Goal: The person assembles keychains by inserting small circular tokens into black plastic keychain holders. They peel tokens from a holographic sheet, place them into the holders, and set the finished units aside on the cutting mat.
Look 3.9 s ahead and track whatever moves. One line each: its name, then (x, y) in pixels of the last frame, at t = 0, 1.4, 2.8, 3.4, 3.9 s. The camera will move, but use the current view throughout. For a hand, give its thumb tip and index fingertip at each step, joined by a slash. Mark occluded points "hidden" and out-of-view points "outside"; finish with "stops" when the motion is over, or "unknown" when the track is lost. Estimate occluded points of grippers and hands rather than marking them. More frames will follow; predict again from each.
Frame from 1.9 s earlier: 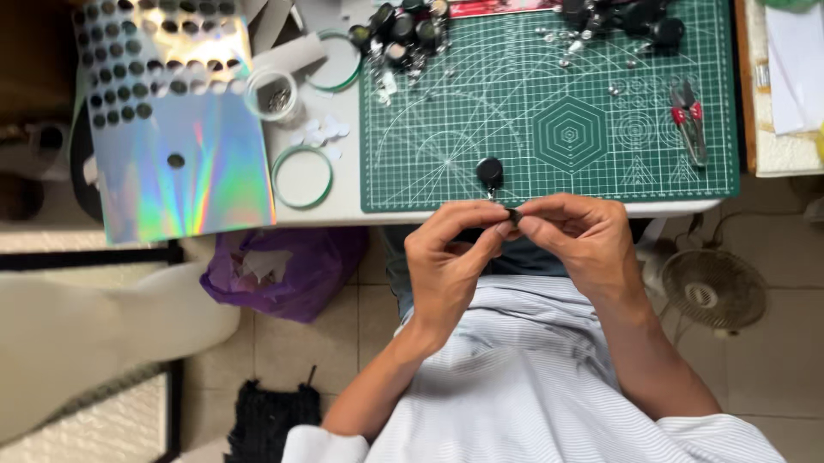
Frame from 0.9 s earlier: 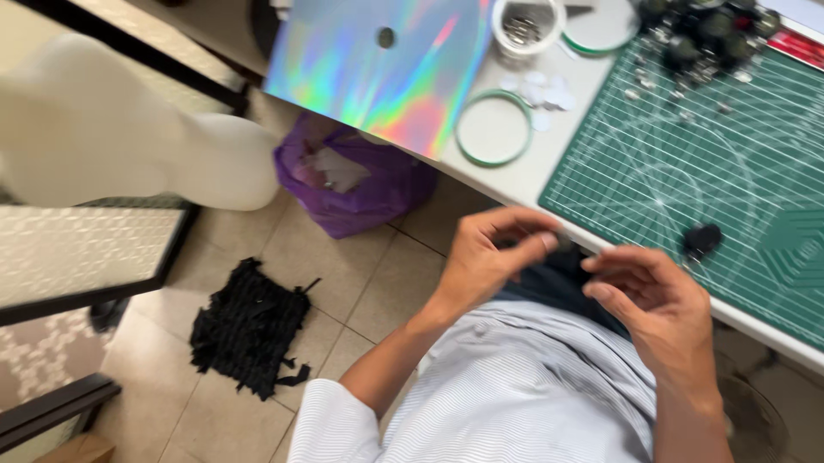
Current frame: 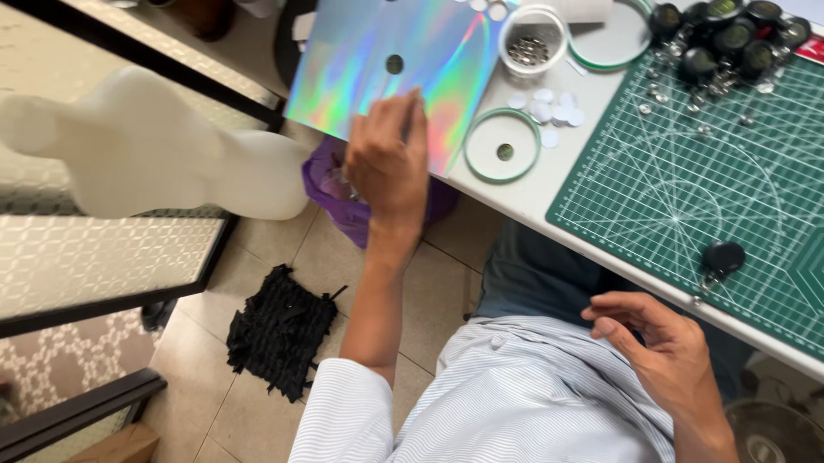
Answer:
holographic sticker sheet: (393, 62) (393, 62) (529, 201) (504, 223) (493, 226)
round black and gold token: outside outside (554, 180) (545, 207) (534, 221)
left hand: (422, 102)/(415, 92) (361, 135)/(359, 132) (417, 237)/(441, 211) (350, 239)/(444, 208) (387, 237)/(422, 219)
right hand: (599, 323)/(595, 299) (602, 328)/(596, 306) (631, 214)/(640, 174) (602, 233)/(604, 188) (579, 253)/(639, 155)

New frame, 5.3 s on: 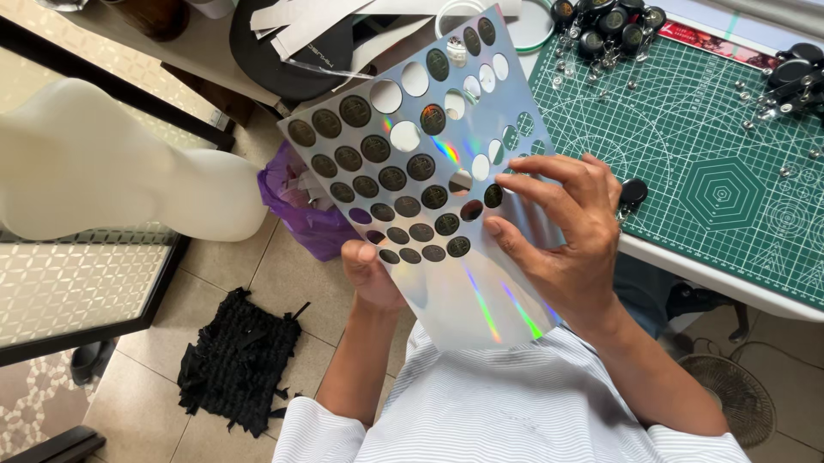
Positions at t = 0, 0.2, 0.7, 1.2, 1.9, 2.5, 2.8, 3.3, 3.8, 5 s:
holographic sticker sheet: (438, 186) (436, 180) (451, 181) (480, 180) (550, 211) (519, 195) (506, 202) (528, 170) (515, 174) (514, 193)
round black and gold token: (493, 195) (495, 194) (493, 198) (502, 184) (562, 195) (541, 198) (527, 222) (504, 207) (488, 217) (487, 227)
left hand: (367, 248)/(413, 211) (376, 252)/(421, 228) (383, 242)/(419, 210) (386, 214)/(408, 207) (443, 217)/(451, 216) (428, 226)/(434, 214) (416, 221)/(418, 221) (481, 212)/(472, 186) (478, 219)/(480, 213) (472, 224)/(485, 232)
right hand: (484, 226)/(503, 184) (484, 224)/(507, 182) (480, 229)/(552, 132) (589, 178)/(622, 107) (594, 182)/(551, 176) (661, 189)/(605, 178) (590, 214)/(570, 200) (554, 213)/(537, 206) (532, 219)/(533, 204) (526, 219)/(526, 208)

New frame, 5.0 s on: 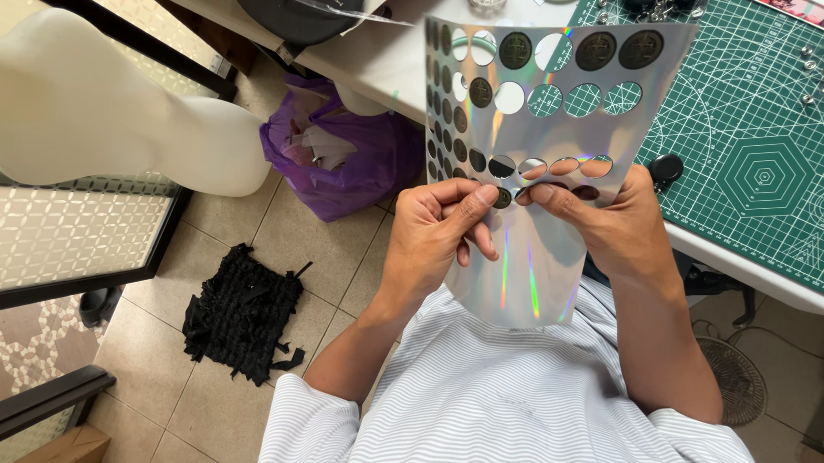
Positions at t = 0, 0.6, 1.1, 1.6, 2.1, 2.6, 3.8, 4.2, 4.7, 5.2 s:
holographic sticker sheet: (534, 161) (533, 153) (516, 149) (519, 155) (517, 135) (532, 138) (535, 150) stops
left hand: (486, 193)/(499, 202) (494, 193)/(501, 195) (496, 191)/(500, 191) (497, 191)/(501, 191) (497, 184)/(496, 174) (498, 199)/(497, 181) (492, 199)/(496, 187) (494, 203)/(496, 190) (493, 207)/(493, 193) (488, 205)/(489, 192)
right hand: (544, 190)/(546, 178) (553, 193)/(563, 150) (573, 194)/(552, 163) (531, 204)/(535, 170) (525, 197)/(532, 167) (524, 193)/(536, 171) (518, 198)/(529, 169) (516, 203)/(526, 179) (514, 206)/(524, 191) (510, 207)/(520, 195)

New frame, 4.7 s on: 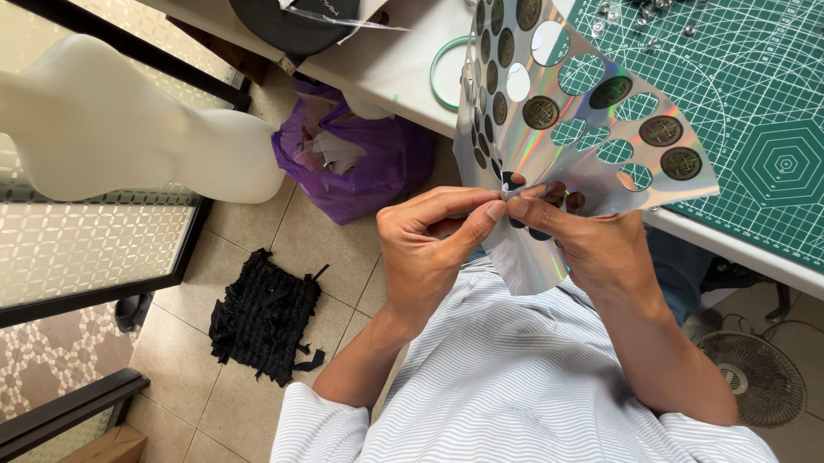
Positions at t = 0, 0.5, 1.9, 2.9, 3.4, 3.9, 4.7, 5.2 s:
holographic sticker sheet: (541, 152) (540, 152) (543, 144) outside outside outside stops
round black and gold token: (503, 195) (499, 197) (489, 194) (382, 198) (410, 170) (471, 132) (566, 223) (578, 224)
left hand: (497, 208)/(496, 194) (491, 206)/(492, 193) (476, 199)/(480, 189) (364, 203)/(373, 196) (391, 175)/(402, 170) (443, 140)/(468, 141) (575, 213)/(587, 295) (577, 211)/(598, 282)
right hand: (520, 205)/(530, 189) (515, 207)/(525, 193) (528, 199)/(539, 166) outside outside outside (617, 240)/(623, 215) (618, 230)/(620, 211)

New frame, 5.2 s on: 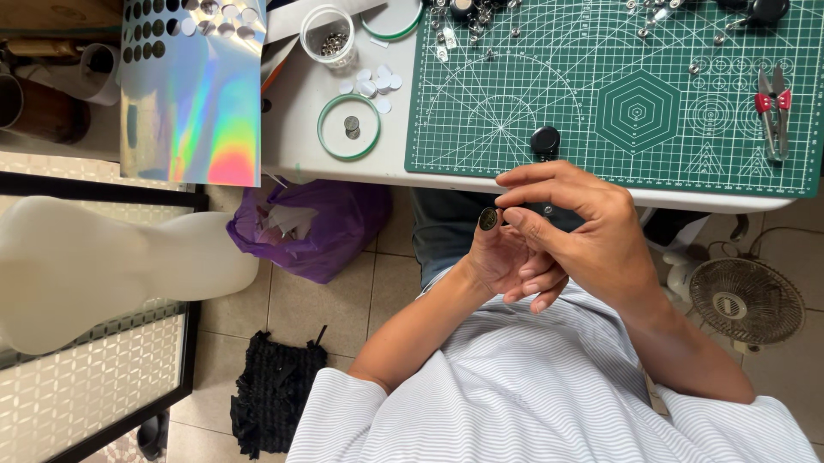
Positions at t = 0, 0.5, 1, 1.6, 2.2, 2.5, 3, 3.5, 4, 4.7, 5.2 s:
round black and gold token: (488, 219) (503, 208) (447, 212) (459, 231) (465, 222) (455, 220) (472, 202) (540, 185) (552, 198) stops
left hand: (485, 208)/(523, 264) (484, 200)/(538, 242) (437, 202)/(502, 240) (460, 228)/(522, 246) (461, 213)/(512, 230) (455, 212)/(510, 206) (447, 205)/(499, 214) (497, 203)/(506, 198) (542, 199)/(546, 200) stops
right hand: (508, 216)/(504, 199) (514, 202)/(506, 182) (464, 210)/(456, 190) (445, 257)/(439, 223) (451, 244)/(450, 218) (449, 239)/(449, 213) (478, 216)/(479, 189) (540, 200)/(545, 171) (551, 214)/(558, 183) (555, 213)/(568, 187) (555, 215)/(566, 188)

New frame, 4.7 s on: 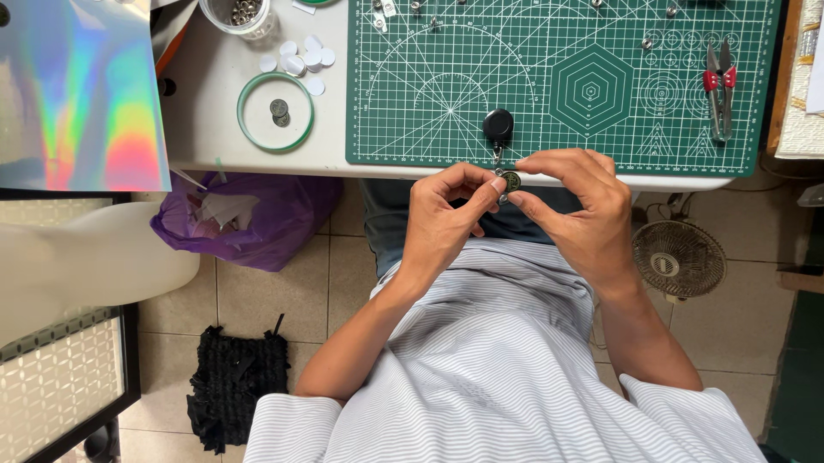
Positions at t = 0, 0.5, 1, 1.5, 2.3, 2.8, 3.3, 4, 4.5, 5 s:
round black and gold token: (509, 181) (511, 182) (513, 180) (514, 179) (516, 180) (517, 151) (531, 168) (517, 176) (510, 179) (508, 177)
left hand: (500, 184)/(502, 185) (500, 185)/(503, 185) (500, 182)/(503, 182) (501, 186)/(503, 183) (494, 179)/(493, 166) (482, 147)/(484, 112) (492, 174)/(486, 126) (493, 173)/(496, 139) stops
right hand: (509, 197)/(521, 169) (509, 198)/(519, 169) (512, 193)/(520, 169) (515, 195)/(523, 167) (519, 193)/(529, 168) (516, 163)/(530, 138) (527, 175)/(546, 162) (515, 185)/(530, 171) (511, 188)/(524, 174) (510, 189)/(522, 171)

